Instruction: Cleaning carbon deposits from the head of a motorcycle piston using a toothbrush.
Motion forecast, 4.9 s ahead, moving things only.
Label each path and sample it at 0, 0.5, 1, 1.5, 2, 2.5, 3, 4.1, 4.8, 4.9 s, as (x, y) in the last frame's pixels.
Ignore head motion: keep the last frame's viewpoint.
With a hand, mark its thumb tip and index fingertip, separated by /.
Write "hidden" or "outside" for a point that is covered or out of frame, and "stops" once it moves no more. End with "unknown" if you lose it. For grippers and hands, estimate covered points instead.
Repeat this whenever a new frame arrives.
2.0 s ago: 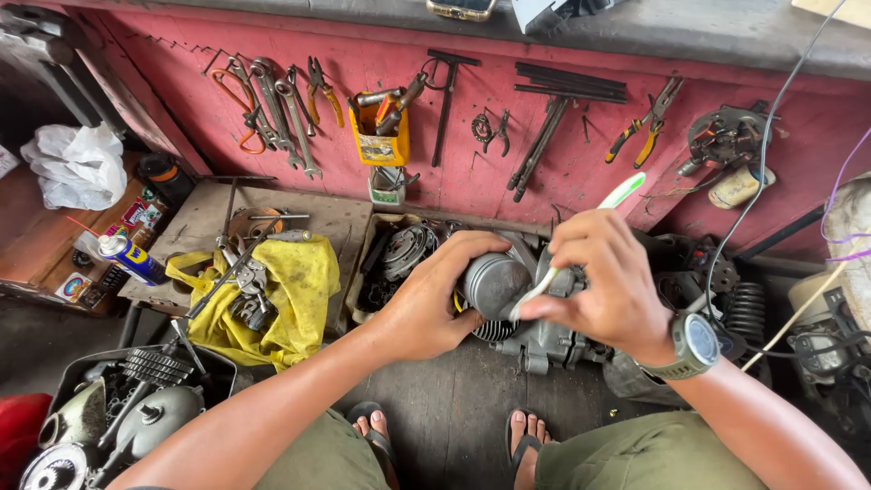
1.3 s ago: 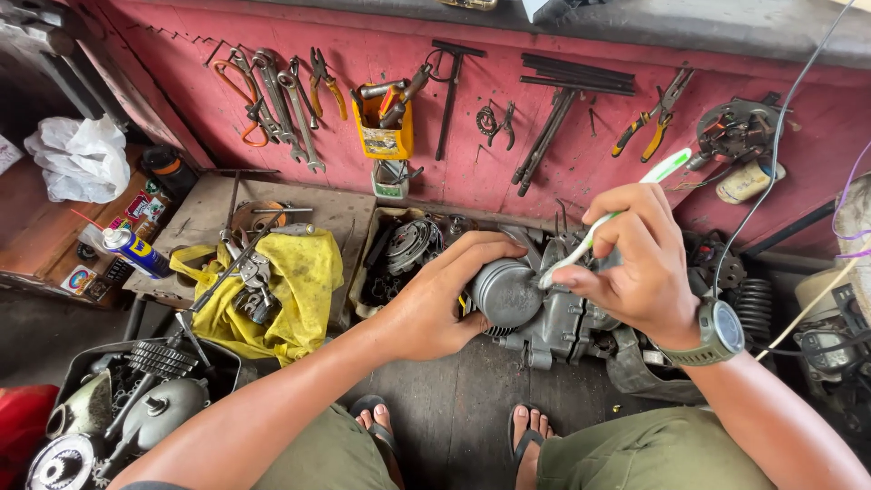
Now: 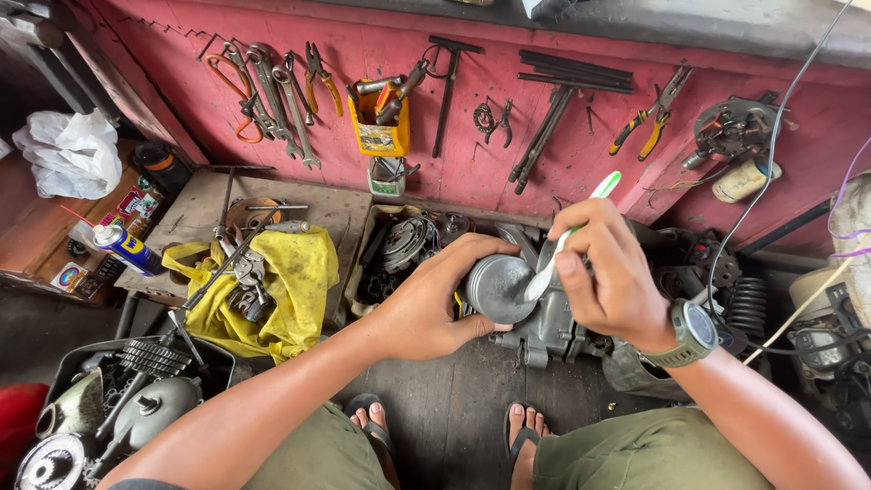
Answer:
grey metal piston: (501, 289) (501, 285) (502, 281) (500, 280) (497, 281) (496, 280) (497, 279) (484, 268) (492, 269) (492, 268)
left hand: (509, 321)/(515, 246) (513, 326)/(513, 247) (517, 326)/(517, 244) (514, 324)/(511, 249) (511, 311)/(511, 258) (503, 293)/(509, 256) (507, 306)/(504, 260) (497, 291)/(486, 244) (500, 294)/(487, 228) (501, 294)/(485, 231)
right hand: (562, 253)/(571, 267) (562, 258)/(571, 269) (578, 234)/(585, 252) (566, 255)/(572, 268) (573, 238)/(579, 248) (549, 264)/(565, 259) (555, 251)/(573, 249) (537, 246)/(554, 231) (545, 234)/(548, 214) (549, 234)/(551, 217)

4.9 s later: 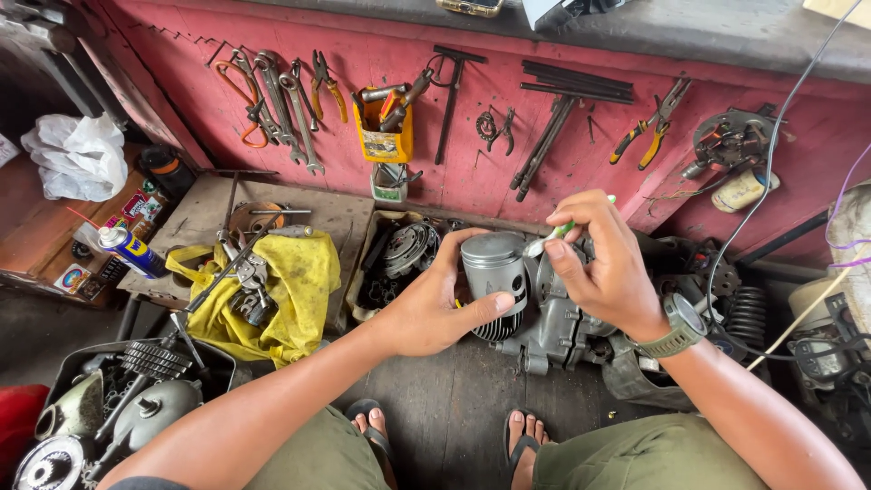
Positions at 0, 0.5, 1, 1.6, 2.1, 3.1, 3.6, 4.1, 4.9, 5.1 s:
white and green toothbrush: (565, 229) (563, 235) (558, 239) (558, 239) (561, 233) (578, 231) (561, 250) (555, 251) (560, 248) (565, 240)
left hand: (504, 298)/(488, 236) (505, 302)/(482, 237) (511, 305)/(484, 242) (516, 306)/(477, 243) (513, 305)/(467, 243) (489, 291)/(486, 223) (488, 294)/(494, 244) (493, 290)/(501, 241) (495, 271)/(499, 237) (489, 264)/(492, 247)
right hand: (551, 240)/(553, 223) (546, 247)/(548, 226) (538, 253)/(540, 233) (534, 255)/(537, 233) (541, 247)/(541, 226) (544, 257)/(548, 243) (539, 278)/(535, 254) (541, 282)/(532, 258) (541, 283)/(536, 255) (555, 261)/(543, 242)

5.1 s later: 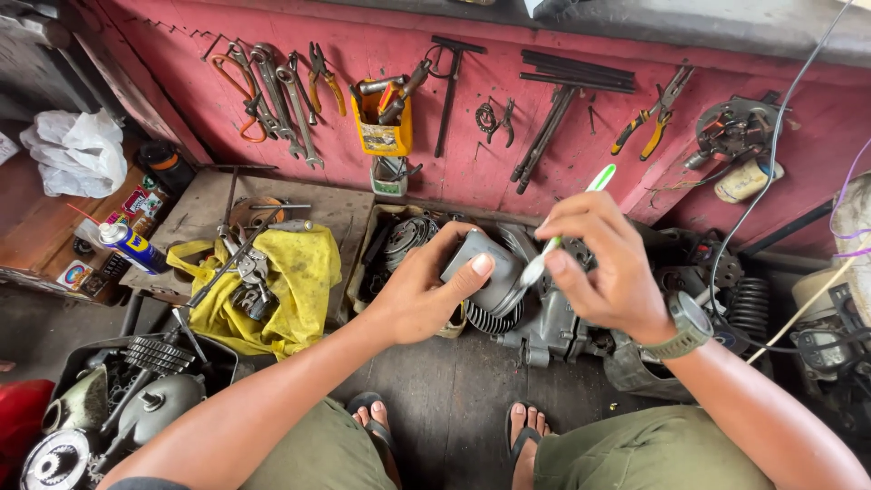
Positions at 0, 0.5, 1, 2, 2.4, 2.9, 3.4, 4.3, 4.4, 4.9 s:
grey metal piston: (486, 271) (485, 272) (477, 265) (477, 249) (479, 251) (477, 248) (473, 248) (472, 235) (473, 233) (480, 230)
white and green toothbrush: (562, 231) (552, 242) (560, 224) (552, 233) (553, 231) (548, 229) (556, 225) (562, 229) (569, 228) (567, 214)
left hand: (486, 256)/(489, 239) (484, 249)/(480, 248) (480, 254)/(477, 240) (471, 221)/(481, 234) (476, 221)/(484, 237) (483, 236)/(483, 224) (486, 272)/(461, 231) (460, 227)/(474, 213) (465, 228)/(481, 207) (483, 247)/(481, 195)
right hand: (552, 252)/(540, 233) (530, 281)/(528, 255) (533, 255)/(531, 229) (527, 245)/(532, 235) (521, 257)/(530, 238) (543, 205)/(536, 212) (571, 196)/(552, 244) (541, 232)/(552, 218) (541, 225)/(554, 222) (553, 215)/(551, 185)

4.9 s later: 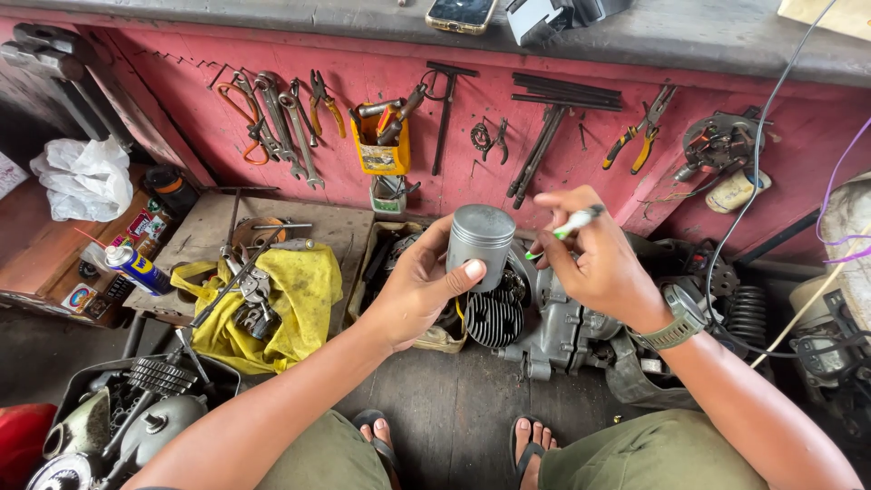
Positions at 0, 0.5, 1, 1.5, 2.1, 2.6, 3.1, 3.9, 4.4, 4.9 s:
grey metal piston: (479, 248) (484, 252) (492, 261) (504, 270) (497, 266) (496, 269) (494, 262) (492, 267) (479, 268) (455, 286)
white and green toothbrush: (563, 230) (551, 221) (538, 235) (551, 226) (544, 243) (555, 231) (533, 260) (539, 239) (524, 254) (513, 256)
left hand: (483, 264)/(479, 214) (485, 264)/(485, 219) (498, 293)/(489, 220) (509, 315)/(497, 231) (508, 308)/(489, 229) (505, 309)/(489, 235) (496, 293)/(488, 220) (480, 276)/(490, 226) (496, 291)/(475, 229) (483, 304)/(466, 242)
right hand: (549, 231)/(546, 203) (545, 230)/(545, 213) (532, 239)/(526, 230) (551, 230)/(539, 224) (542, 246)/(531, 250) (551, 230)/(540, 228) (542, 247)/(531, 249) (547, 229)/(535, 227) (533, 244)/(517, 238) (530, 250)/(511, 235)

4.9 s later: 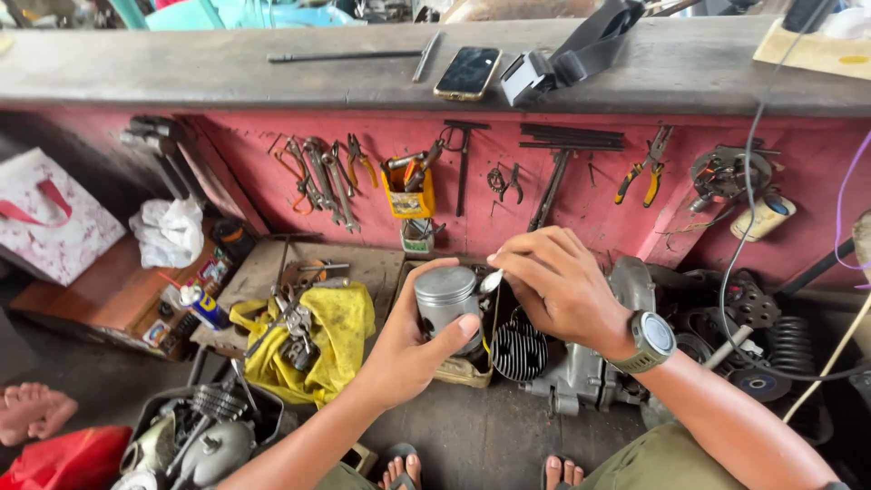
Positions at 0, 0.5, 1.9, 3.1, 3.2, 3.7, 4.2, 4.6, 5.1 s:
grey metal piston: (449, 305) (451, 284) (474, 291) stops
white and green toothbrush: (495, 278) (485, 273) (524, 242) (520, 246) (522, 241) (519, 247) (521, 243) (524, 242) (517, 258)
left hand: (470, 318)/(460, 268) (472, 302)/(459, 247) (499, 320)/(489, 262) stops
right hand: (509, 272)/(493, 260) (490, 268)/(483, 264) (522, 255)/(506, 249) (516, 263)/(497, 257) (517, 258)/(503, 252) (516, 266)/(498, 260) (517, 257)/(503, 252) (517, 257)/(502, 252) (515, 274)/(498, 268)

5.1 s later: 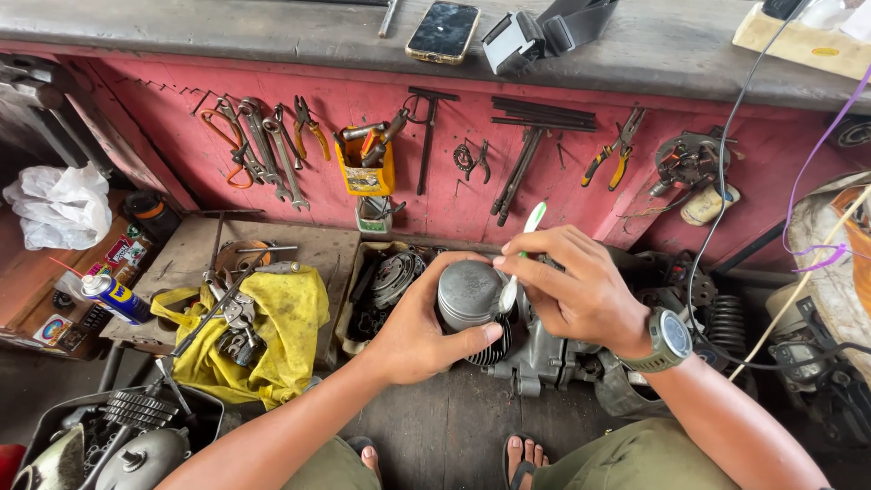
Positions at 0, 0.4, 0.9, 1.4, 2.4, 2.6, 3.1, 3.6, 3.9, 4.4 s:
white and green toothbrush: (523, 256) (528, 241) (527, 257) (531, 241) (530, 241) (525, 253) (531, 239) (522, 255) (522, 254) (528, 240)
right hand: (520, 273)/(500, 266) (526, 255)/(508, 248) (520, 270)/(504, 266) (527, 255)/(509, 248) (526, 257)/(506, 247) (521, 267)/(502, 263) (527, 254)/(509, 246) (517, 263)/(498, 260) (516, 262)/(499, 259) (522, 254)/(504, 246)

